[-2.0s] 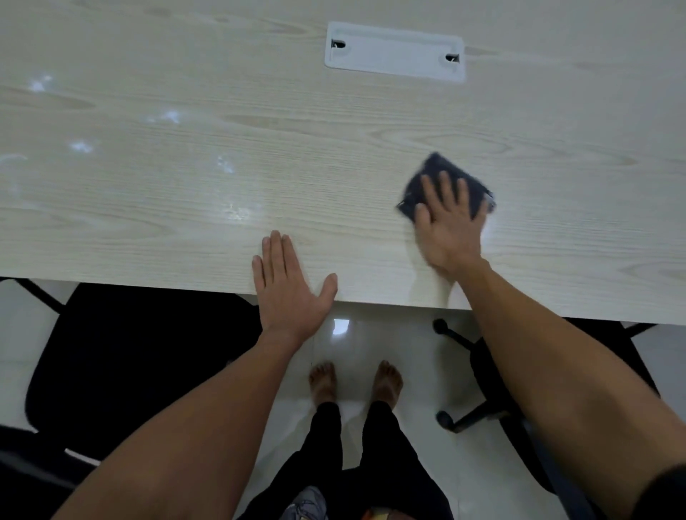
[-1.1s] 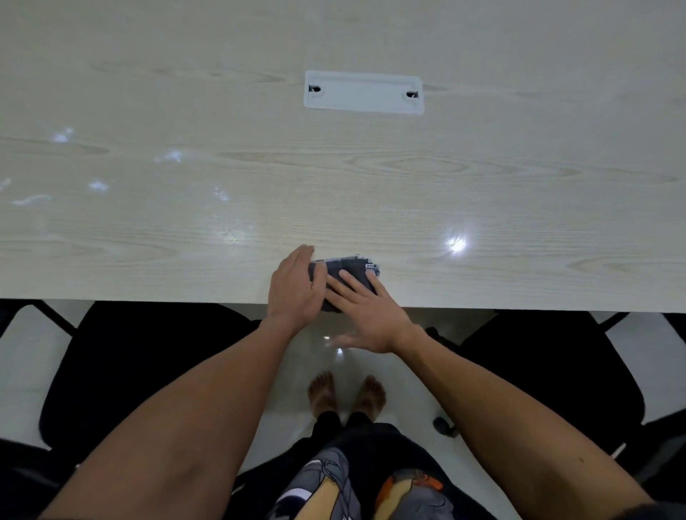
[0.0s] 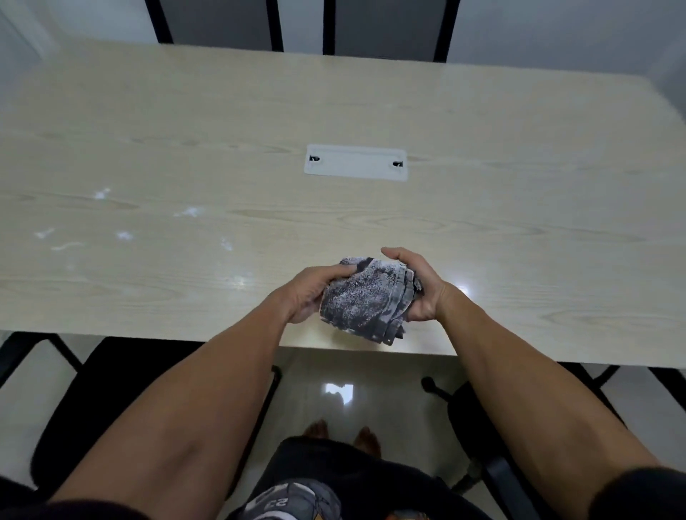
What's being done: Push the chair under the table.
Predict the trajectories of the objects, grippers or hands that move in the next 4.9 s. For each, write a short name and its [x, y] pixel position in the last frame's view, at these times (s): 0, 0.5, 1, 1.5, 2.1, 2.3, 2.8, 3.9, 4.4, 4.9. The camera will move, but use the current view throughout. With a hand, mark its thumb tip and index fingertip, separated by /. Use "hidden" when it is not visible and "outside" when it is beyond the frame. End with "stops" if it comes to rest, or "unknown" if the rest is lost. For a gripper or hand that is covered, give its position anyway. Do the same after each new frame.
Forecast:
gray patterned rag: [369, 300] [355, 296] [348, 305] stops
left hand: [358, 272]/[361, 279] [327, 263]/[328, 265] [317, 285]/[313, 291] [410, 335]/[409, 341] outside outside outside [493, 491]/[510, 487] [469, 440]/[484, 430] [576, 479]/[558, 464]
right hand: [379, 253]/[357, 285] [380, 286]/[378, 288] [410, 295]/[403, 297] [484, 390]/[470, 386] outside outside outside outside [541, 515]/[544, 514] outside

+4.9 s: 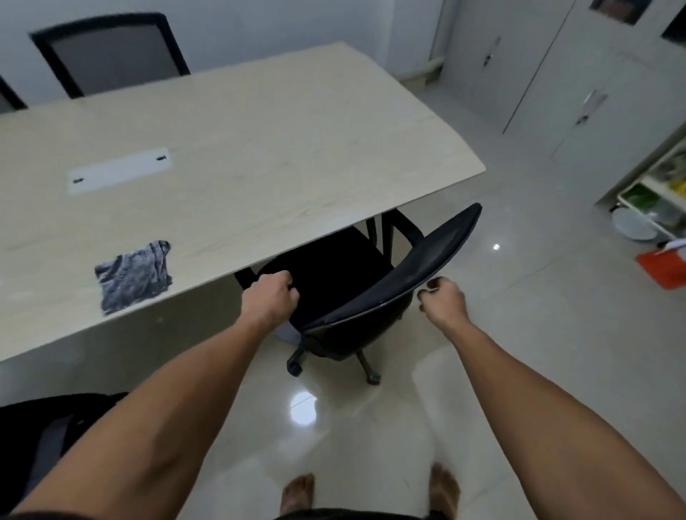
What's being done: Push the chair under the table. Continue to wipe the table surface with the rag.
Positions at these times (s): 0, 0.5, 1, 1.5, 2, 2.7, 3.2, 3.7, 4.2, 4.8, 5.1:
left hand: [292, 287]/[288, 288] [404, 285]/[378, 274] [402, 296]/[386, 294] [351, 284]/[343, 289] [314, 247]/[306, 254] [319, 259]/[303, 251] [237, 308]/[218, 305] [122, 300]/[108, 305] [73, 272]/[61, 272] [67, 264]/[67, 263] [87, 261]/[88, 256]
right hand: [423, 296]/[425, 293] [470, 259]/[468, 230] [453, 262]/[452, 248] [413, 257]/[417, 249] [374, 224]/[378, 219] [372, 224]/[374, 218] [295, 261]/[299, 263] [192, 252]/[200, 255] [153, 235]/[160, 238] [143, 241]/[149, 240] [144, 240]/[149, 237]

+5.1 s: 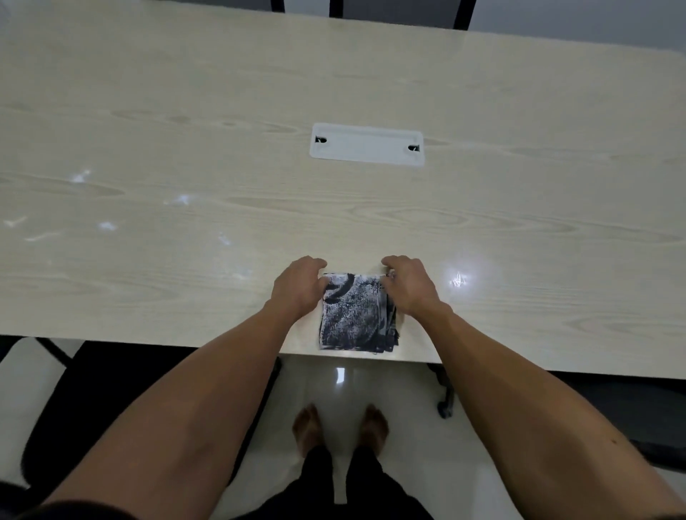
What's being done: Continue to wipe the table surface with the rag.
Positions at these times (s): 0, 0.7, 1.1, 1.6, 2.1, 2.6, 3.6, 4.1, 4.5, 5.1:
gray patterned rag: [357, 312] [362, 269] [347, 217] [343, 254] [300, 206] [301, 200] [200, 217] [196, 217] [259, 170] [323, 239]
left hand: [326, 276]/[322, 263] [330, 246]/[332, 240] [311, 221]/[321, 217] [265, 268]/[249, 253] [233, 278]/[191, 261] [233, 276]/[192, 261] [232, 277]/[190, 261] [232, 275]/[189, 259] [234, 278]/[192, 262] [205, 283]/[185, 261]
right hand: [387, 277]/[388, 268] [397, 251]/[398, 254] [384, 224]/[377, 220] [341, 244]/[354, 232] [266, 203]/[282, 181] [271, 197]/[279, 176] [181, 230]/[167, 217] [177, 228]/[163, 216] [230, 171]/[233, 152] [291, 221]/[316, 209]

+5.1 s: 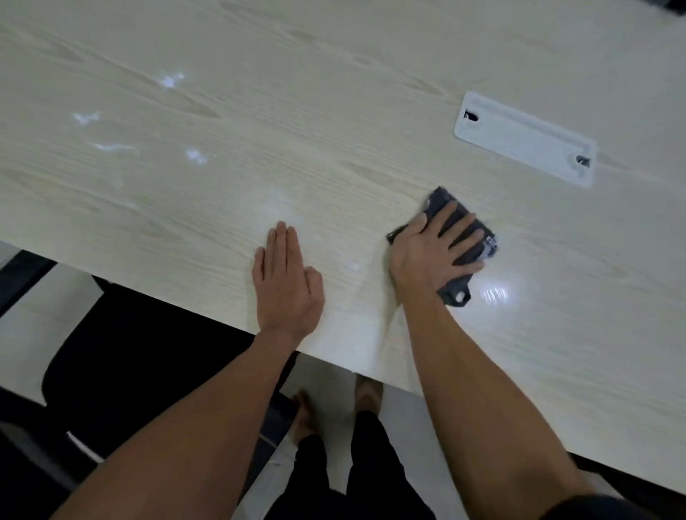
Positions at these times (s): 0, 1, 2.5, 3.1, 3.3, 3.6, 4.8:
gray patterned rag: [444, 244] [344, 236] [279, 210] [206, 100] [196, 87] [225, 98] [129, 44]
left hand: [305, 267]/[284, 230] [242, 254]/[217, 224] [195, 221]/[173, 196] [177, 208]/[144, 187] [177, 207]/[144, 186] [155, 198]/[110, 181] [81, 186]/[40, 167]
right hand: [423, 216]/[453, 207] [315, 232]/[329, 203] [242, 208]/[266, 180] [171, 105]/[173, 78] [165, 94]/[163, 70] [204, 110]/[192, 89] [90, 45]/[87, 21]

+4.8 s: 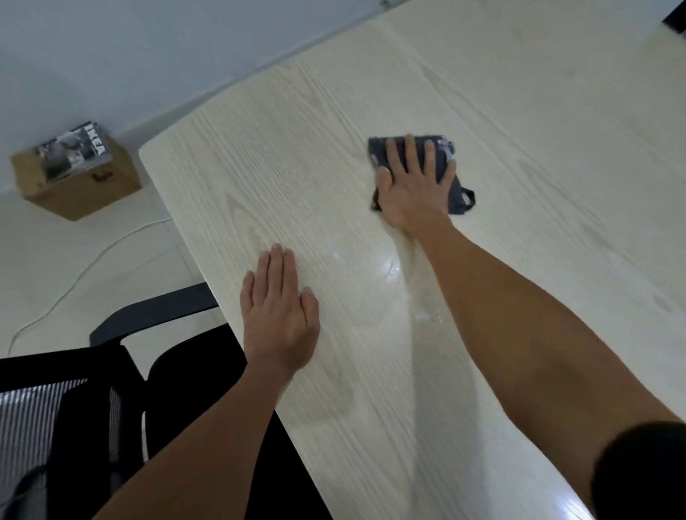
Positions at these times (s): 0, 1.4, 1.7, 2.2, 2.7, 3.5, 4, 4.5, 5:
gray patterned rag: [416, 175] [358, 243] [437, 187] [463, 263] [516, 296] [470, 350] [401, 350] [333, 318] [303, 220]
left hand: [302, 290]/[282, 253] [300, 292]/[278, 255] [302, 291]/[279, 253] [306, 302]/[289, 263] [339, 377]/[315, 334] [335, 380]/[315, 335] [308, 370]/[282, 329] [219, 248]/[195, 217] [224, 231]/[201, 205]
right hand: [386, 167]/[394, 140] [336, 260]/[321, 233] [405, 175]/[416, 150] [430, 253]/[441, 221] [483, 279]/[500, 247] [442, 364]/[430, 322] [383, 375]/[358, 341] [315, 344]/[291, 312] [281, 235]/[267, 208]

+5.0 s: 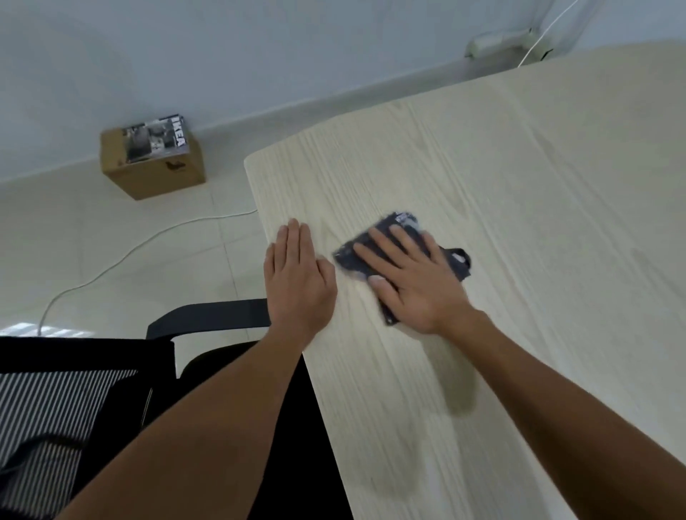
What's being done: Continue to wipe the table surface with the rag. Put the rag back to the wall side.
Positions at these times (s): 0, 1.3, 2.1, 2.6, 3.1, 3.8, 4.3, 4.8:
gray patterned rag: [400, 264] [301, 211] outside outside hidden hidden hidden hidden
left hand: [317, 257]/[297, 226] [308, 250]/[287, 217] outside outside unknown
right hand: [375, 275]/[363, 243] [283, 248]/[262, 212] outside outside unknown

